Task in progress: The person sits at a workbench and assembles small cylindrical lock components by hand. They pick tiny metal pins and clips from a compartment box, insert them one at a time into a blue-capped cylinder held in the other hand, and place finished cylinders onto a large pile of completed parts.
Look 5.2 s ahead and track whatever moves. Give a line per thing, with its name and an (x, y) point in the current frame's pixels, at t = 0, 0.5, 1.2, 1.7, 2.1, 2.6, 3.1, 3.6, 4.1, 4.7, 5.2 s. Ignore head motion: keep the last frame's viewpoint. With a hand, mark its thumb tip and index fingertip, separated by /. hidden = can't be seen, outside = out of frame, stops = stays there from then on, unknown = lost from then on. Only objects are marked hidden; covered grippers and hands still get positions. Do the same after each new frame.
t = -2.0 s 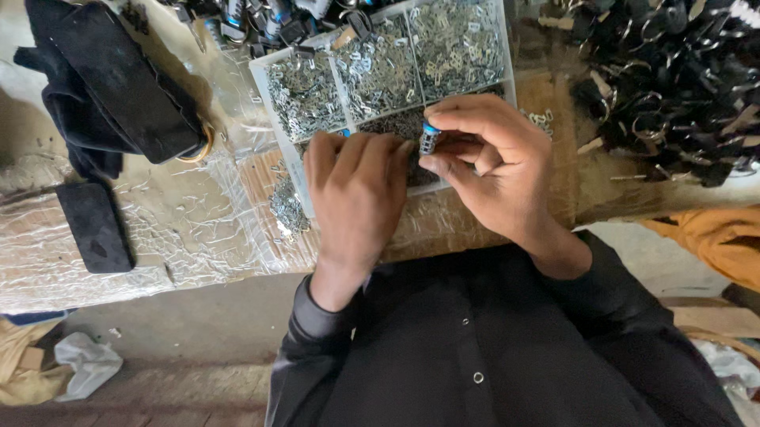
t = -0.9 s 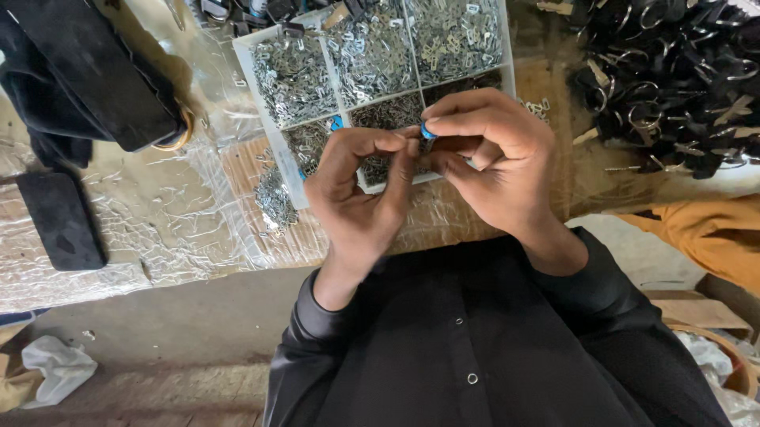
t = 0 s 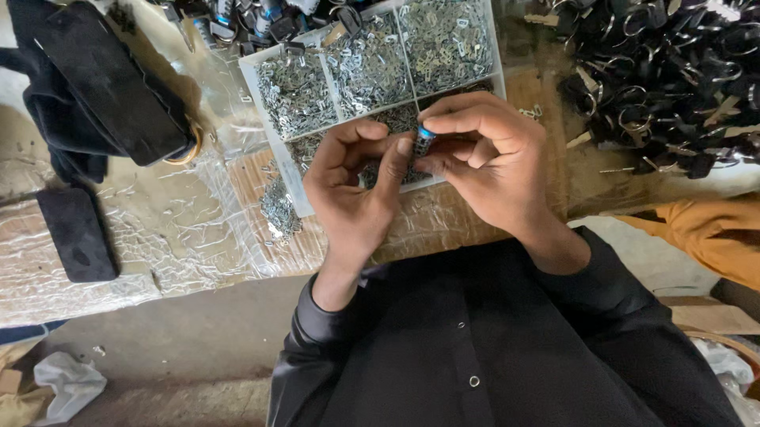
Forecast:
blue-capped lock cylinder: (424, 139) (423, 140) (427, 142) (426, 136) (425, 145) (425, 130) (424, 137) (416, 160) (419, 135) (424, 138) (422, 147)
left hand: (403, 145)/(380, 130) (392, 139)/(375, 136) (414, 153)/(390, 140) (408, 137)/(379, 125) (410, 143)/(371, 134) (399, 143)/(394, 127) (405, 152)/(378, 133) (407, 164)/(380, 144) (398, 145)/(395, 131) (400, 149)/(401, 144) (404, 155)/(401, 149)
right hand: (422, 156)/(427, 124) (424, 155)/(432, 120) (420, 155)/(431, 129) (423, 151)/(432, 118) (426, 155)/(432, 131) (423, 152)/(434, 117) (420, 153)/(426, 120) (420, 157)/(413, 147) (423, 153)/(426, 119) (419, 156)/(433, 125) (426, 157)/(435, 134)

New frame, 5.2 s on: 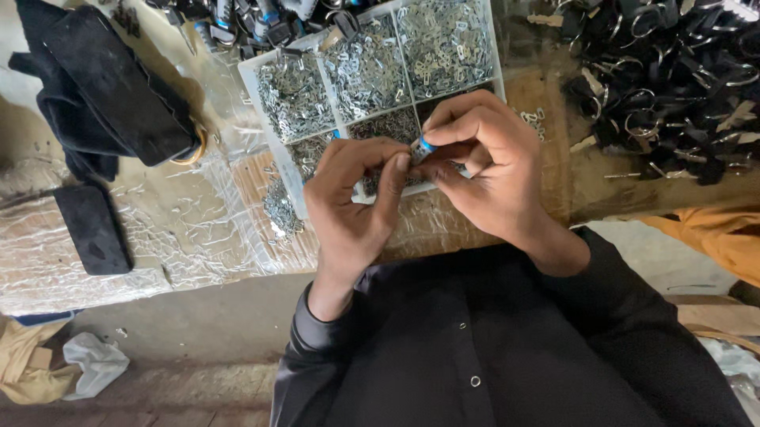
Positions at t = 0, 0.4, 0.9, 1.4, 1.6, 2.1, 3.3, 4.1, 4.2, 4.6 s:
blue-capped lock cylinder: (420, 151) (417, 149) (459, 168) (501, 267) (505, 267) (478, 266) (553, 252) (506, 282) (495, 274) (462, 268)
left hand: (402, 160)/(399, 154) (392, 158)/(387, 142) (380, 180)/(379, 164) outside outside (411, 212)/(433, 205) (429, 251)/(430, 247) (448, 262)/(454, 245) (421, 263)/(426, 252) (453, 264)/(443, 260)
right hand: (425, 161)/(433, 139) (417, 160)/(425, 134) (455, 188)/(468, 150) (499, 281)/(513, 262) (499, 272)/(504, 255) (470, 278)/(482, 261) (536, 270)/(561, 242) (497, 298)/(510, 271) (488, 293)/(499, 260) (459, 286)/(464, 255)

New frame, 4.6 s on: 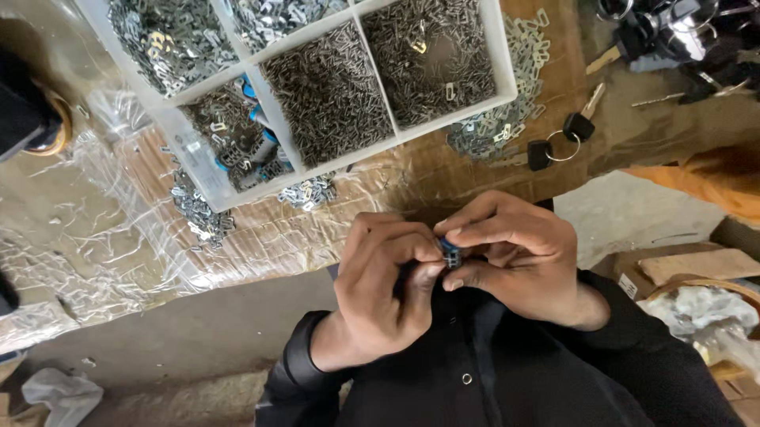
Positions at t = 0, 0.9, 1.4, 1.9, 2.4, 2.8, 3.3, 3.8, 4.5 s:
blue-capped lock cylinder: (451, 253) (399, 301) (427, 280) (423, 262) (432, 289) (468, 261) (496, 236) (488, 254) (504, 249)
left hand: (439, 250)/(426, 246) (309, 234)/(239, 208) (319, 237)/(247, 209) (379, 280)/(372, 278) (429, 287)/(428, 266) (446, 261)/(444, 236) (438, 191)/(438, 153) (433, 230)/(443, 187) (429, 236)/(462, 203)
right hand: (450, 275)/(452, 236) (403, 308)/(387, 277) (435, 301)/(422, 264) (430, 282)/(423, 240) (443, 309)/(432, 276) (472, 287)/(466, 255) (494, 261)/(498, 224) (491, 276)/(492, 241) (503, 269)/(510, 228)

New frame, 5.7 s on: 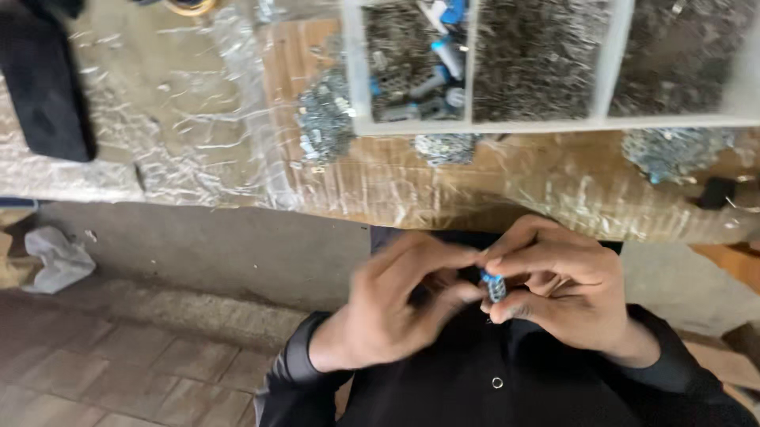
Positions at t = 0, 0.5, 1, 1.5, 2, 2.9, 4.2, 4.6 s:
blue-capped lock cylinder: (495, 287) (508, 282) (523, 268) (502, 309) (528, 267) (501, 274) (709, 256) (539, 246)
pair of black-headed keys on a ring: (734, 193) (734, 193) (734, 193) (734, 193) (734, 193) (734, 193) (734, 193) (418, 208)
left hand: (461, 258)/(452, 230) (418, 236)/(375, 176) (418, 232)/(418, 231) (509, 312)/(527, 277) (436, 218)/(441, 214) (403, 215)/(379, 190) (661, 226)/(722, 195) (440, 231)/(443, 201)
right hand: (501, 304)/(492, 266) (510, 303)/(509, 262) (520, 290)/(527, 247) (508, 316)/(513, 278) (526, 291)/(536, 248) (501, 294)/(499, 250) (710, 274)/(715, 246) (566, 251)/(556, 239)

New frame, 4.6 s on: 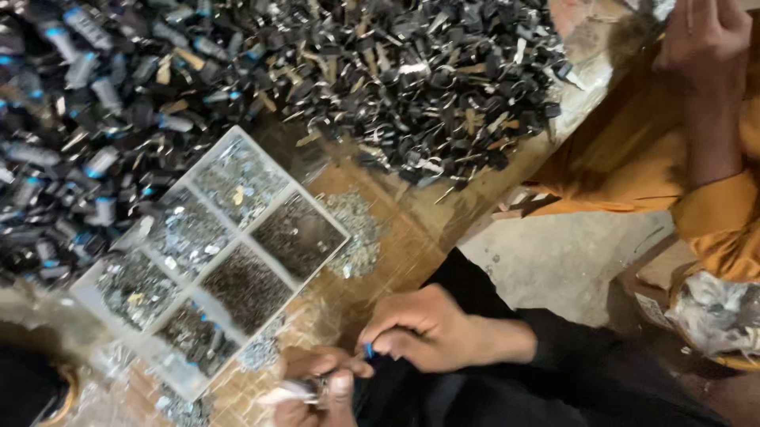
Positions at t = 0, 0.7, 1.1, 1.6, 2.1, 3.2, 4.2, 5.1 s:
blue-capped lock cylinder: (368, 351) (382, 375) hidden hidden hidden hidden hidden hidden
pair of black-headed keys on a ring: (306, 390) (345, 395) hidden hidden hidden hidden hidden hidden
blue-capped lock cylinder: hidden hidden hidden hidden (268, 244) (264, 260) (273, 277) (267, 273)
left hand: (335, 390)/(317, 370) (368, 375)/(356, 351) (221, 347)/(195, 330) (203, 337)/(191, 322) (254, 287)/(242, 285) (264, 278)/(249, 277) (258, 279)/(232, 297) (248, 293)/(226, 291)
right hand: (384, 339)/(376, 336) (390, 377)/(386, 372) (384, 345)/(373, 317) (251, 314)/(229, 297) (269, 243)/(254, 228) (281, 275)/(250, 245) (276, 278)/(265, 266) (277, 280)/(263, 256)

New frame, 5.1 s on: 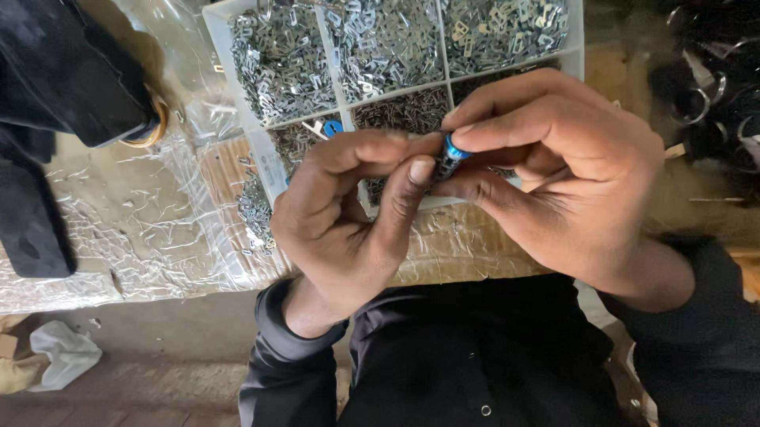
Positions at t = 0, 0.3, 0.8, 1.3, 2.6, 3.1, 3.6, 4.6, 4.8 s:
blue-capped lock cylinder: (450, 155) (450, 160) (443, 163) (462, 127) (439, 159) (440, 156) (461, 133) (443, 153) (458, 134)
left hand: (417, 166)/(395, 148) (426, 166)/(389, 168) (421, 182)/(381, 179) (438, 161)/(415, 141) (419, 177)/(391, 153) (428, 155)/(402, 144) (434, 143)/(419, 137) (426, 152)/(402, 144) (425, 144)/(406, 141)
right hand: (452, 170)/(466, 133) (450, 171)/(464, 145) (445, 177)/(453, 153) (456, 150)/(466, 101) (463, 165)/(450, 154) (452, 157)/(446, 130) (461, 149)/(479, 101) (457, 155)/(449, 135) (472, 153)/(475, 107)

